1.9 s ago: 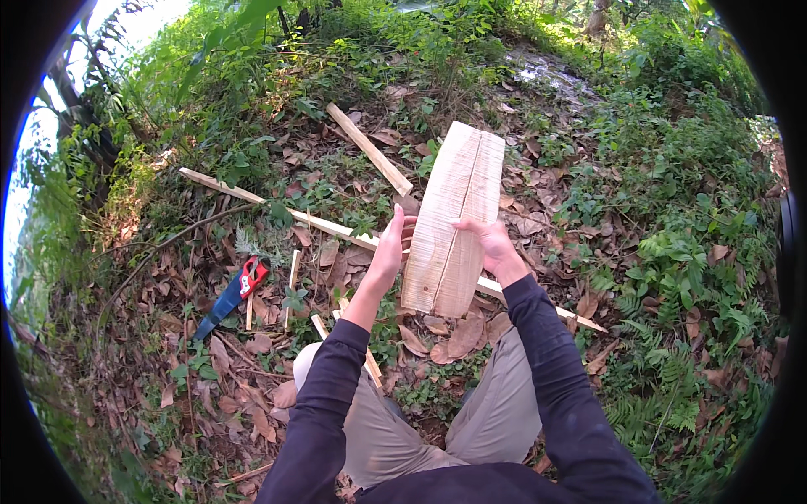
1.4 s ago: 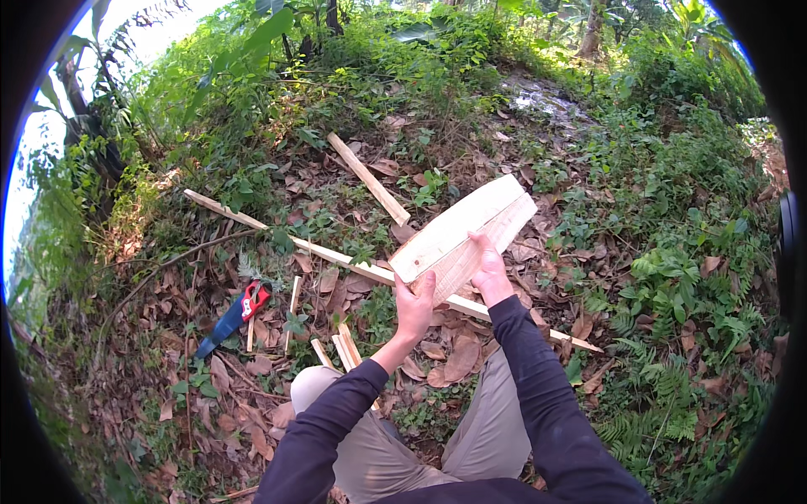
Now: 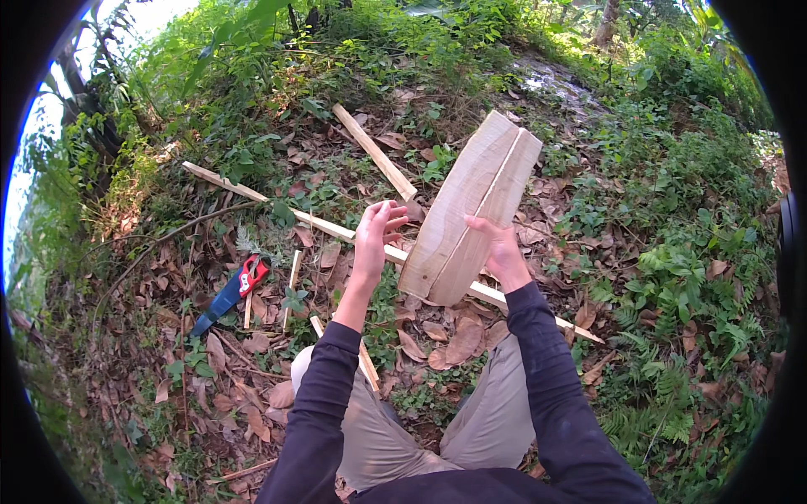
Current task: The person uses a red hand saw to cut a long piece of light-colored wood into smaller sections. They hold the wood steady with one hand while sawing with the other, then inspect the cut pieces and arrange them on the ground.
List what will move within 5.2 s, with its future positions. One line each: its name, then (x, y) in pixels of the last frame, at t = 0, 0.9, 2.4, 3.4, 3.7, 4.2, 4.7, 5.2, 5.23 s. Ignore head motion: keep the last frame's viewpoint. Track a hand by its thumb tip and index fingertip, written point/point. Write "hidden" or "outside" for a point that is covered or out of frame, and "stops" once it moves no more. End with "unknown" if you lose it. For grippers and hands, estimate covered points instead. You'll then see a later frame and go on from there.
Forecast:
split wood block half: (455, 204) (381, 236) (402, 228) (411, 288) (394, 322) (397, 292) (404, 276) stops
split wood block half: (488, 219) (400, 232) (448, 237) (458, 297) (432, 330) (433, 292) (440, 276) stops
left hand: (383, 205)/(399, 204) (378, 232)/(388, 215) (426, 260)/(418, 224) (389, 220)/(429, 243) (419, 260)/(425, 252) (410, 246)/(401, 229) (410, 227)/(408, 226) stops
right hand: (469, 222)/(472, 205) (415, 266)/(421, 237) (413, 272)/(418, 246) (435, 277)/(435, 256) (422, 320)/(410, 313) (441, 240)/(434, 235) (426, 253)/(441, 233) stops

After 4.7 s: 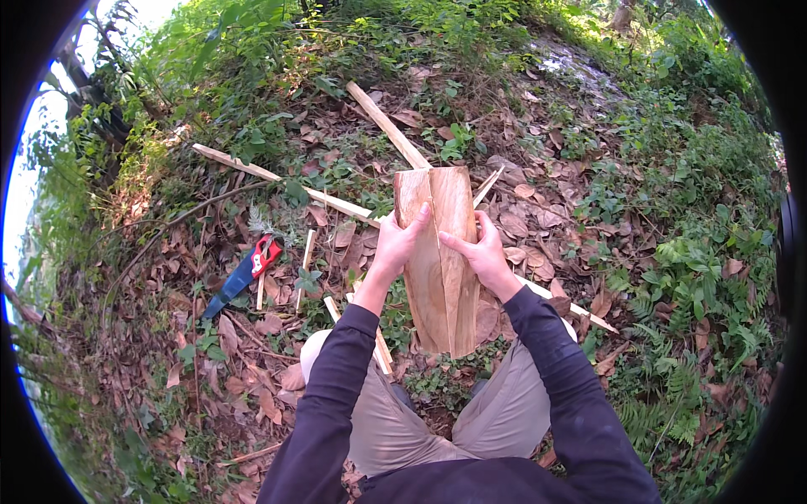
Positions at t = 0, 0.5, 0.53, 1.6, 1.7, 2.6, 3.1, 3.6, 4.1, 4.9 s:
split wood block half: (420, 258) (422, 260) (421, 262) (436, 292) (438, 293) (458, 299) (458, 293) (445, 299) (438, 283) (441, 313)
split wood block half: (456, 258) (459, 257) (458, 258) (462, 329) stops
left hand: (427, 207)/(425, 206) (428, 209)/(425, 207) (428, 209)/(426, 208) (448, 228)/(447, 225) (455, 232)/(453, 227) (465, 226)/(476, 238) (456, 222)/(461, 228) (456, 226)/(455, 235) (425, 211)/(433, 220) (275, 188)/(305, 179)
right hand: (443, 235)/(458, 214) (442, 235)/(459, 214) (442, 236)/(459, 214) (460, 203)/(460, 214) (468, 203)/(469, 214) (482, 197)/(481, 206) (469, 198)/(470, 206) (466, 199)/(467, 206) (458, 205)/(462, 201) (445, 272)/(454, 255)

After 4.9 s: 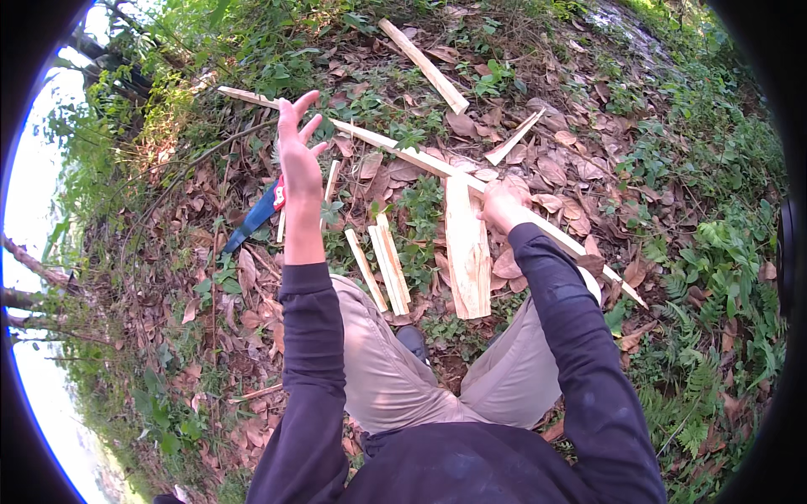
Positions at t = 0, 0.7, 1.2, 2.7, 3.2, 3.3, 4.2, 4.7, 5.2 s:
bundle of short wood sticks: (386, 267) (386, 267) (386, 267) (388, 266) (362, 271) (366, 271) (407, 239) (425, 242) (429, 246)
left hand: (280, 111)/(316, 103) (326, 114)/(365, 142) (315, 211)/(336, 226) (404, 268)/(378, 263) (366, 273)/(365, 262) (366, 272)/(369, 260) (404, 234)/(415, 227) (404, 234)/(443, 235) (404, 238)/(435, 233)
right hand: (472, 210)/(483, 193) (461, 156)/(453, 167) (474, 186)/(472, 156) (495, 208)/(502, 192) (497, 208)/(505, 192) (497, 207)/(507, 192) (424, 270)/(439, 245) (423, 247)/(441, 253) (421, 243)/(435, 240)

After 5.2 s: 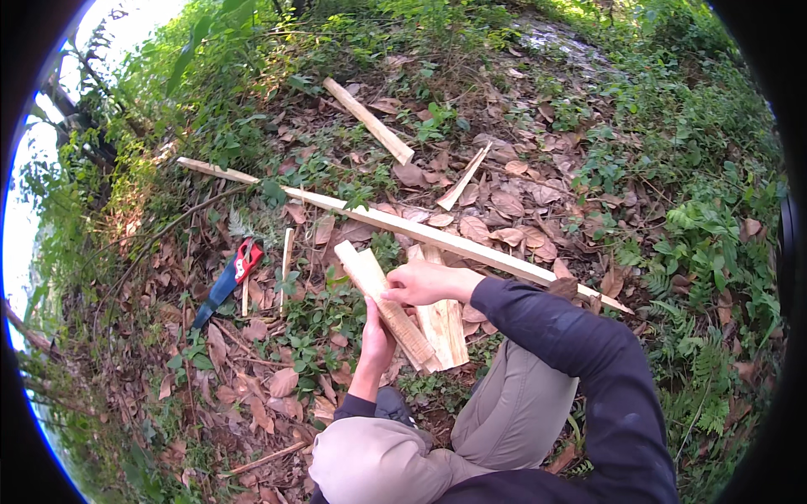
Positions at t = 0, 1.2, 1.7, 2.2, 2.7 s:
bundle of short wood sticks: (385, 304) (389, 279) (399, 297) (374, 323) (389, 310)
left hand: (363, 299)/(395, 289) (358, 303)/(365, 269) (377, 290)/(406, 287) (373, 305)/(384, 308) (397, 317)/(384, 309)
right hand: (380, 301)/(395, 296) (379, 291)/(385, 269) (390, 309)/(392, 294) (425, 292)/(419, 282) (425, 289)/(425, 274)

